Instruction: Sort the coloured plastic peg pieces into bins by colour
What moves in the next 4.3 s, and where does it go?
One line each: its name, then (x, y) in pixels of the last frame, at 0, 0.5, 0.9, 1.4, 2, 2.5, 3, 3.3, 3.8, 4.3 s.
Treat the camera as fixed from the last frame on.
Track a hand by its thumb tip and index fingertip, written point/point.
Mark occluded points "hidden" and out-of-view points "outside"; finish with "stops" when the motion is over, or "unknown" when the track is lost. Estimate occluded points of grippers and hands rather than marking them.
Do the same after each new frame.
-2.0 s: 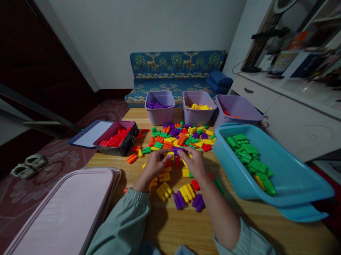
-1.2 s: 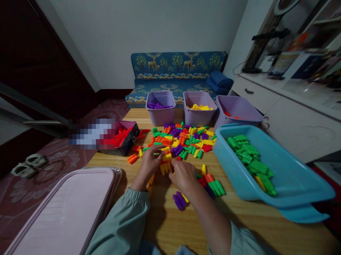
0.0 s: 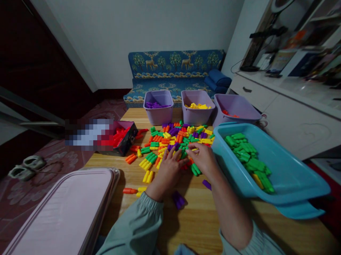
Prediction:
bunch of yellow peg pieces: hidden hidden hidden (168, 174) (168, 174) (168, 174) (168, 174) (174, 157) (171, 152) (173, 152)
yellow peg piece: (141, 191) (145, 192) (163, 170) hidden hidden hidden hidden hidden hidden hidden
purple double peg piece: (173, 148) (177, 156) (180, 162) (184, 171) stops
purple single peg piece: (207, 185) (207, 185) (207, 185) (211, 186) (216, 187) stops
left hand: (184, 169)/(190, 160) (153, 145)/(155, 142) (150, 151)/(150, 148) (159, 159)/(160, 152) (178, 155)/(179, 155) (168, 153)/(168, 144) (167, 151)/(166, 145) (165, 146)/(168, 144) (177, 154)/(177, 146) (176, 153)/(176, 146)
right hand: (187, 150)/(186, 147) (153, 193)/(146, 190) (165, 171)/(161, 170) (181, 154)/(182, 148) (174, 151)/(174, 152) (184, 148)/(186, 141) (168, 178)/(167, 170) (171, 161)/(172, 159) (175, 157)/(173, 151) (173, 157)/(176, 151)

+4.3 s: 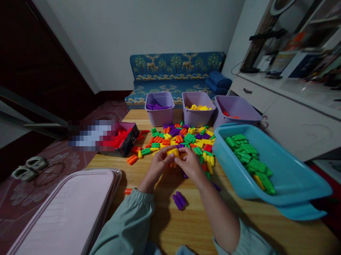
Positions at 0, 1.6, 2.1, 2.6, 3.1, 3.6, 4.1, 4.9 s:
bunch of yellow peg pieces: (174, 153) (192, 109) (190, 109) hidden hidden hidden hidden hidden
bunch of green peg pieces: hidden hidden hidden (185, 144) (181, 147) (187, 150) (185, 155) (182, 156)
purple double peg piece: (186, 172) (186, 172) (186, 172) (186, 172) (184, 181) (178, 178) stops
left hand: (177, 154)/(177, 147) (172, 157)/(175, 152) (173, 158)/(176, 153) (172, 158)/(176, 153) (180, 161)/(181, 157) (174, 161)/(176, 155) (186, 169)/(183, 161) (179, 165)/(179, 162)
right hand: (175, 158)/(177, 152) (196, 108)/(195, 108) (189, 123)/(190, 116) (186, 148)/(183, 141) (182, 148)/(184, 146) (193, 146)/(195, 153) (187, 152)/(188, 150) (186, 162)/(184, 153)

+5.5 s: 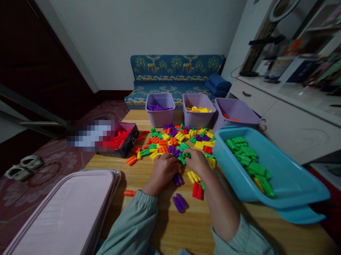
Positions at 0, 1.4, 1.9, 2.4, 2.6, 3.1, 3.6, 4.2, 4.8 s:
bunch of green peg pieces: (184, 157) (183, 157) (225, 139) (232, 137) (230, 138) hidden hidden hidden hidden
left hand: (179, 165)/(180, 163) (178, 164)/(180, 158) (175, 154)/(177, 149) (177, 156)/(176, 147) (176, 156)/(176, 148) (176, 155)/(176, 148) (176, 155)/(176, 148) (158, 150)/(156, 142) (159, 154)/(158, 146)
right hand: (187, 158)/(183, 154) (184, 162)/(183, 155) (226, 128)/(227, 131) (236, 129)/(238, 126) (236, 128)/(232, 122) (221, 123)/(210, 122) (191, 149)/(192, 142) (187, 152)/(190, 145) (186, 153)/(189, 143)

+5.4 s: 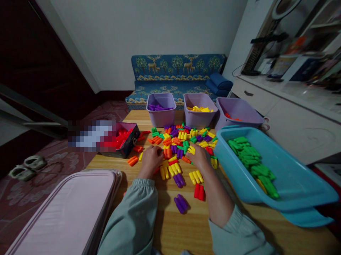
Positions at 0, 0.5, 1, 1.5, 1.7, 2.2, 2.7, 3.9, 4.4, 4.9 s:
bunch of yellow peg pieces: (191, 150) (192, 150) (184, 143) (194, 144) (199, 145) (192, 148) (184, 151) (176, 146) (173, 146) (176, 144)
left hand: (161, 152)/(161, 152) (165, 155)/(163, 148) (173, 145)/(174, 149) (169, 147)/(170, 141) (167, 148)/(168, 146) (168, 168)/(171, 157) (174, 157)/(176, 151) (170, 150)/(170, 144) (170, 144)/(167, 142) (178, 146)/(177, 140)
right hand: (188, 153)/(190, 144) (188, 153)/(190, 145) (183, 143)/(182, 139) (190, 142)/(192, 139) (193, 142)/(194, 139) (176, 167)/(174, 158) (178, 152)/(180, 148) (177, 145)/(180, 141) (173, 148)/(173, 145) (177, 144)/(179, 142)

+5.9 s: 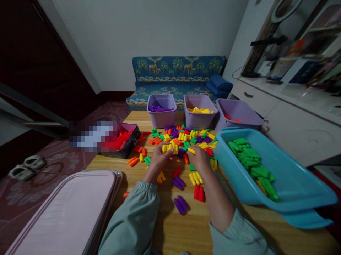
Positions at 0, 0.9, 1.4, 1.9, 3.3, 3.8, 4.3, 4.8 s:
bunch of yellow peg pieces: (170, 149) (177, 147) (174, 149) (174, 146) (196, 109) (198, 109) (195, 110) (200, 110)
left hand: (177, 148)/(170, 145) (174, 145)/(171, 140) (174, 148)/(174, 144) (175, 146)/(176, 139) (170, 144)/(167, 137) (175, 142)/(175, 136) (187, 153)/(185, 140) (181, 152)/(181, 143)
right hand: (189, 152)/(186, 149) (180, 147)/(180, 144) (175, 153)/(174, 149) (175, 150)/(176, 143) (201, 103)/(202, 102) (202, 99)/(201, 101) (196, 107)/(196, 107) (185, 136)/(188, 131)

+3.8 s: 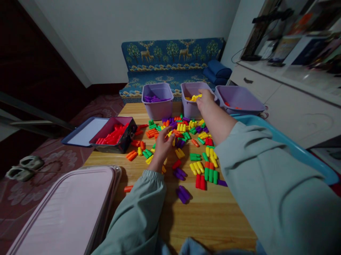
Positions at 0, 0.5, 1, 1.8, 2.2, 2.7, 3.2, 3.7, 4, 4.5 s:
bunch of yellow peg pieces: hidden hidden (182, 128) (180, 140) (179, 138) (182, 133) (176, 134) (175, 133) stops
left hand: (174, 134)/(173, 127) (187, 144)/(184, 131) (181, 143)/(181, 135) (177, 147)/(182, 137) (178, 146)/(183, 139) (177, 140)/(177, 130) (174, 135)/(172, 131) (170, 134)/(171, 130) (171, 133)/(173, 130) (174, 133)/(174, 129)
right hand: (200, 86)/(199, 89) (195, 95)/(195, 95) (184, 127)/(187, 121) (180, 143)/(176, 134) (179, 143)/(180, 130) (182, 132)/(181, 130) (181, 130)/(181, 135) (178, 135)/(181, 125) (175, 137)/(174, 130) (175, 135)/(177, 129)

